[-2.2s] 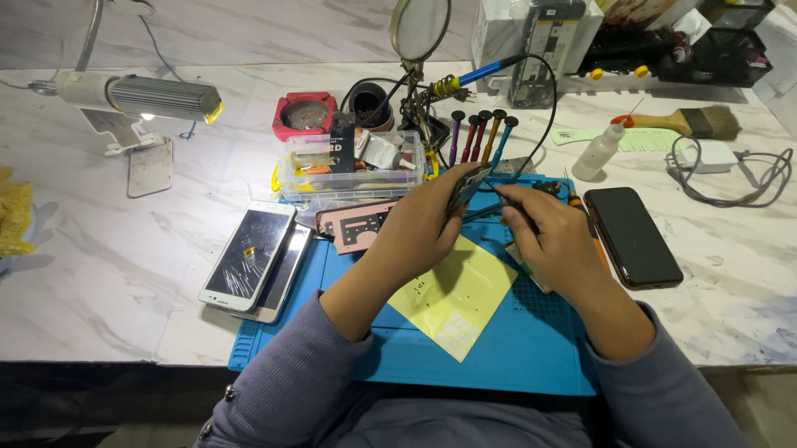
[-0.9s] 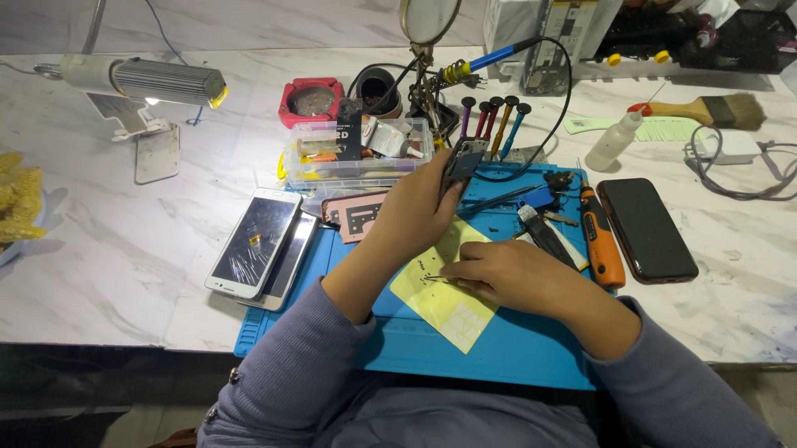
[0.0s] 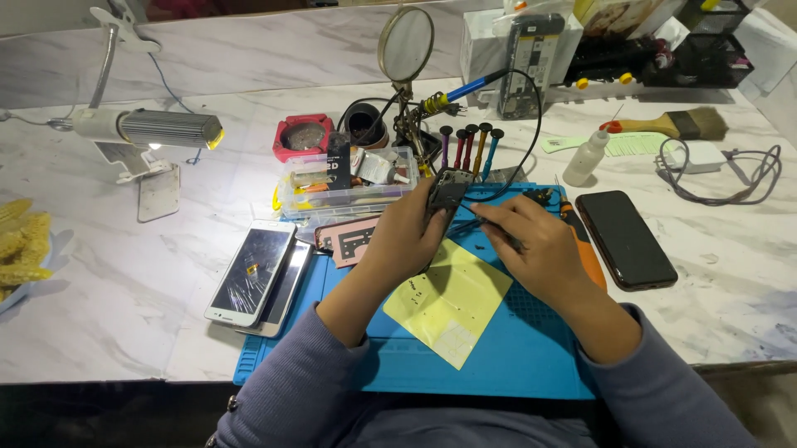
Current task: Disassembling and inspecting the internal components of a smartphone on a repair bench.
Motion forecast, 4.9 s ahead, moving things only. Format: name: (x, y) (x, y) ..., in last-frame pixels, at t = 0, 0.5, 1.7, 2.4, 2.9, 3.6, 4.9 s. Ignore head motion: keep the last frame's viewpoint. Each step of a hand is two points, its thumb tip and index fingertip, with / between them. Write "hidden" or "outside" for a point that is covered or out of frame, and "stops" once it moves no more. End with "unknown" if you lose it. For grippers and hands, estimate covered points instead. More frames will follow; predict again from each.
opened smartphone with exposed internals: (445, 202) (448, 204) (448, 236) stops
thin metal tweezers: (488, 221) (488, 226) (472, 220) stops
left hand: (446, 214)/(442, 182) (448, 215)/(448, 183) (448, 221)/(446, 187) (451, 223)/(452, 193) (450, 224)/(452, 196) (449, 220)/(453, 190) (442, 214)/(439, 167)

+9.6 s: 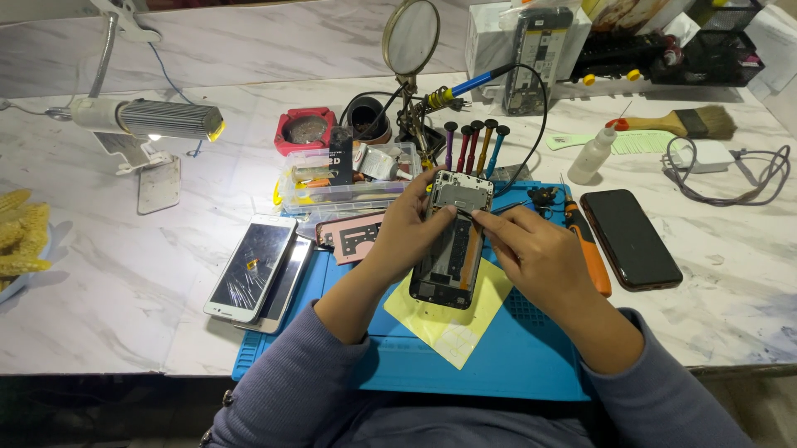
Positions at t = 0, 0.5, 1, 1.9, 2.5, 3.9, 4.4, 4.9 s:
opened smartphone with exposed internals: (452, 239) (448, 239) (449, 233) (449, 233) (448, 233) (453, 231) (455, 228) (457, 218)
left hand: (453, 212)/(448, 167) (450, 214)/(449, 168) (449, 213)/(450, 160) (449, 215)/(451, 162) (447, 218)/(449, 162) (447, 216)/(447, 161) (450, 220)/(451, 162) (449, 235)/(452, 168)

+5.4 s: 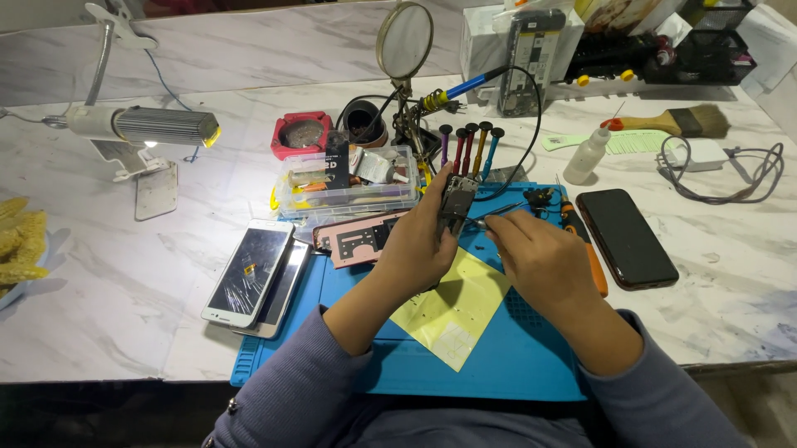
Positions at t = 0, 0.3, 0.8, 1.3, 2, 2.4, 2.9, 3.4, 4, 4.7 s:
thin metal tweezers: (482, 227) (483, 228) (483, 228) (484, 229) (489, 234) stops

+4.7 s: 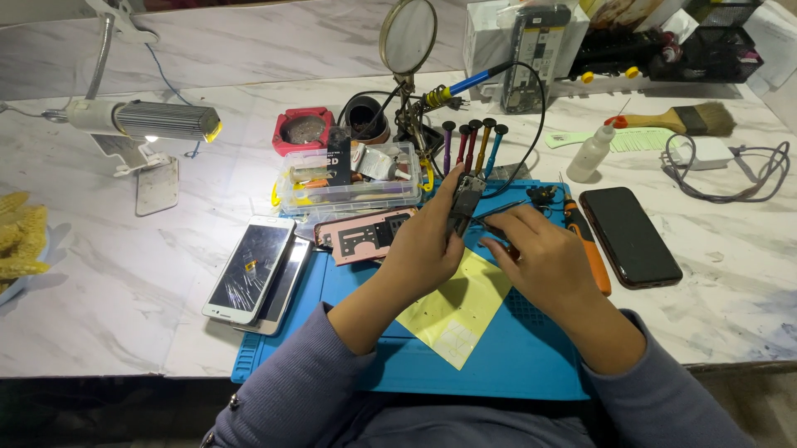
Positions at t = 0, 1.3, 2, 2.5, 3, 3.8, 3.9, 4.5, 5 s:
right hand: (485, 234)/(488, 224) (484, 234)/(488, 231) (491, 232)/(488, 230) (492, 236)/(490, 228) (494, 235)/(490, 228) (495, 233)/(491, 229) (495, 234)/(491, 231) (508, 227)/(490, 224) (502, 230)/(494, 226)

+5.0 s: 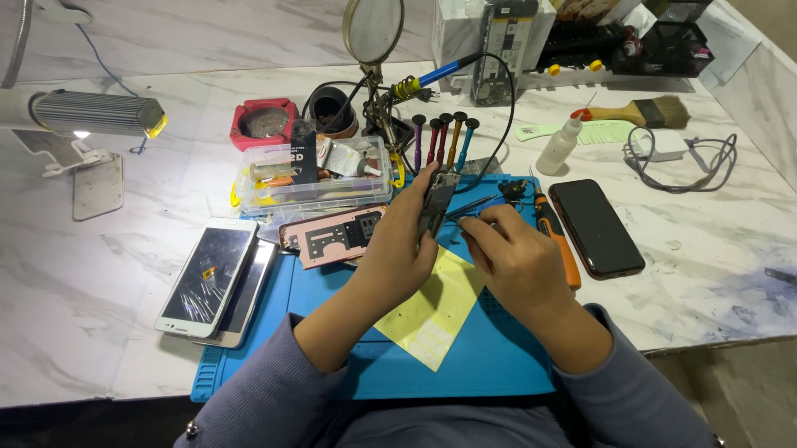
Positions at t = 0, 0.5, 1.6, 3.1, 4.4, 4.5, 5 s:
opened smartphone with exposed internals: (433, 212) (434, 220) (426, 248) (421, 247) (433, 245) stops
left hand: (428, 229)/(435, 163) (429, 219)/(432, 170) (424, 213)/(428, 176) (419, 219)/(413, 186) (426, 219)/(426, 184) stops
right hand: (475, 226)/(466, 222) (471, 225)/(462, 225) (460, 233)/(456, 222) (461, 236)/(462, 225) (464, 235)/(462, 227) stops

